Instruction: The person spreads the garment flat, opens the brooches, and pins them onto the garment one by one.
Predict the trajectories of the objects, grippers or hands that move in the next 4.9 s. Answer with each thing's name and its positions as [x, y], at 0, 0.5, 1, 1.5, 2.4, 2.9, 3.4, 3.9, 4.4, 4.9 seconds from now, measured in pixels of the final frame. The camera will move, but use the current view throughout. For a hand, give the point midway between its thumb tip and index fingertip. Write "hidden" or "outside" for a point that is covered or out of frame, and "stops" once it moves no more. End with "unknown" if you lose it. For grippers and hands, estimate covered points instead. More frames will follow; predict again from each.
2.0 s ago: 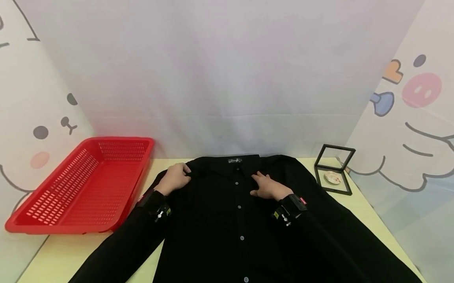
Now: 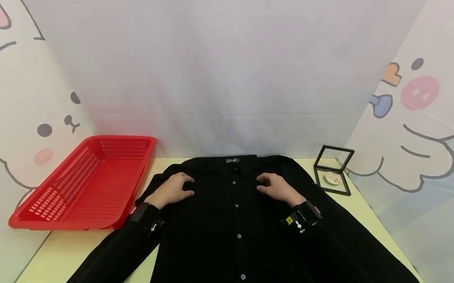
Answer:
left hand: [197, 186] [197, 187] [207, 173] [209, 166] [213, 174] [201, 179] [155, 224] [130, 257] [133, 267] [199, 268]
right hand: [260, 183] [257, 187] [256, 164] [253, 161] [255, 159] [255, 183] [268, 215] [271, 217] [284, 211] [293, 229]

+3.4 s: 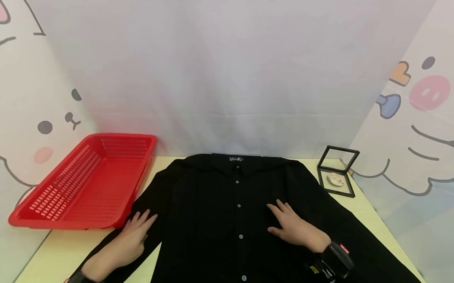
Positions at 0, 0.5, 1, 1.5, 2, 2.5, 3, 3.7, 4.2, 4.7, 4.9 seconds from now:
left hand: [155, 224] [130, 257] [133, 267] [199, 268] [184, 198] [187, 183] [185, 183] [186, 178] [187, 185] [202, 203] [205, 198]
right hand: [269, 216] [273, 218] [286, 212] [295, 231] [294, 199] [286, 191] unknown

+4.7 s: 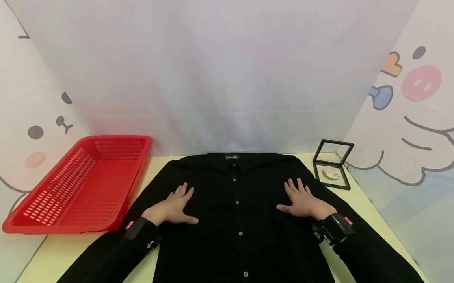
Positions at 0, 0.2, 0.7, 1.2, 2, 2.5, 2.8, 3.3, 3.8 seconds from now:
left hand: [199, 202] [201, 197] [209, 177] [212, 174] [178, 191] [155, 227] [162, 234] [126, 265] [163, 238]
right hand: [283, 194] [279, 194] [258, 179] [257, 178] [292, 188] [331, 215] [331, 219] [336, 223] [315, 214]

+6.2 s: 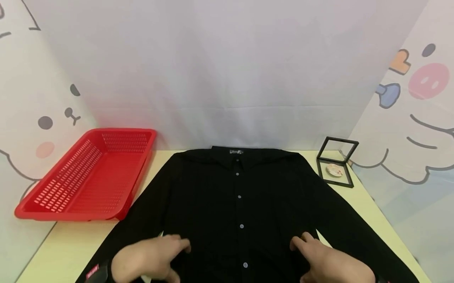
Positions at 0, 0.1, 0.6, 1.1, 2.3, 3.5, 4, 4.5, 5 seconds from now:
left hand: [192, 259] [198, 244] [212, 181] [208, 182] [216, 196] [221, 200] [202, 193] [172, 181] [172, 183]
right hand: [295, 262] [290, 248] [266, 189] [263, 185] [258, 196] [255, 202] [270, 199] [299, 181] [297, 175]

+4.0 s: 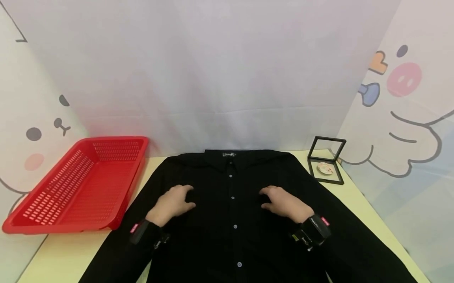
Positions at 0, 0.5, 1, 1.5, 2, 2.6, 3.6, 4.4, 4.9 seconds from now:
left hand: [197, 197] [166, 187] [166, 189] [172, 189] [195, 186] [196, 183] [182, 179] [197, 157] [197, 159]
right hand: [264, 199] [291, 180] [290, 174] [291, 182] [284, 175] [280, 174] [291, 176] [272, 155] [267, 156]

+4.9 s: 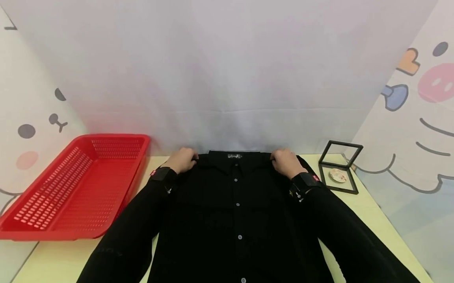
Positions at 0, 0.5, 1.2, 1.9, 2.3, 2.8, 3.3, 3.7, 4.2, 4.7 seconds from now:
left hand: [200, 160] [203, 165] [216, 159] [219, 151] [218, 174] [207, 166] [216, 169] [219, 162] [215, 155] [215, 163]
right hand: [275, 159] [278, 161] [262, 160] [268, 157] [266, 168] [271, 171] [276, 164] [267, 163] [265, 152] [260, 165]

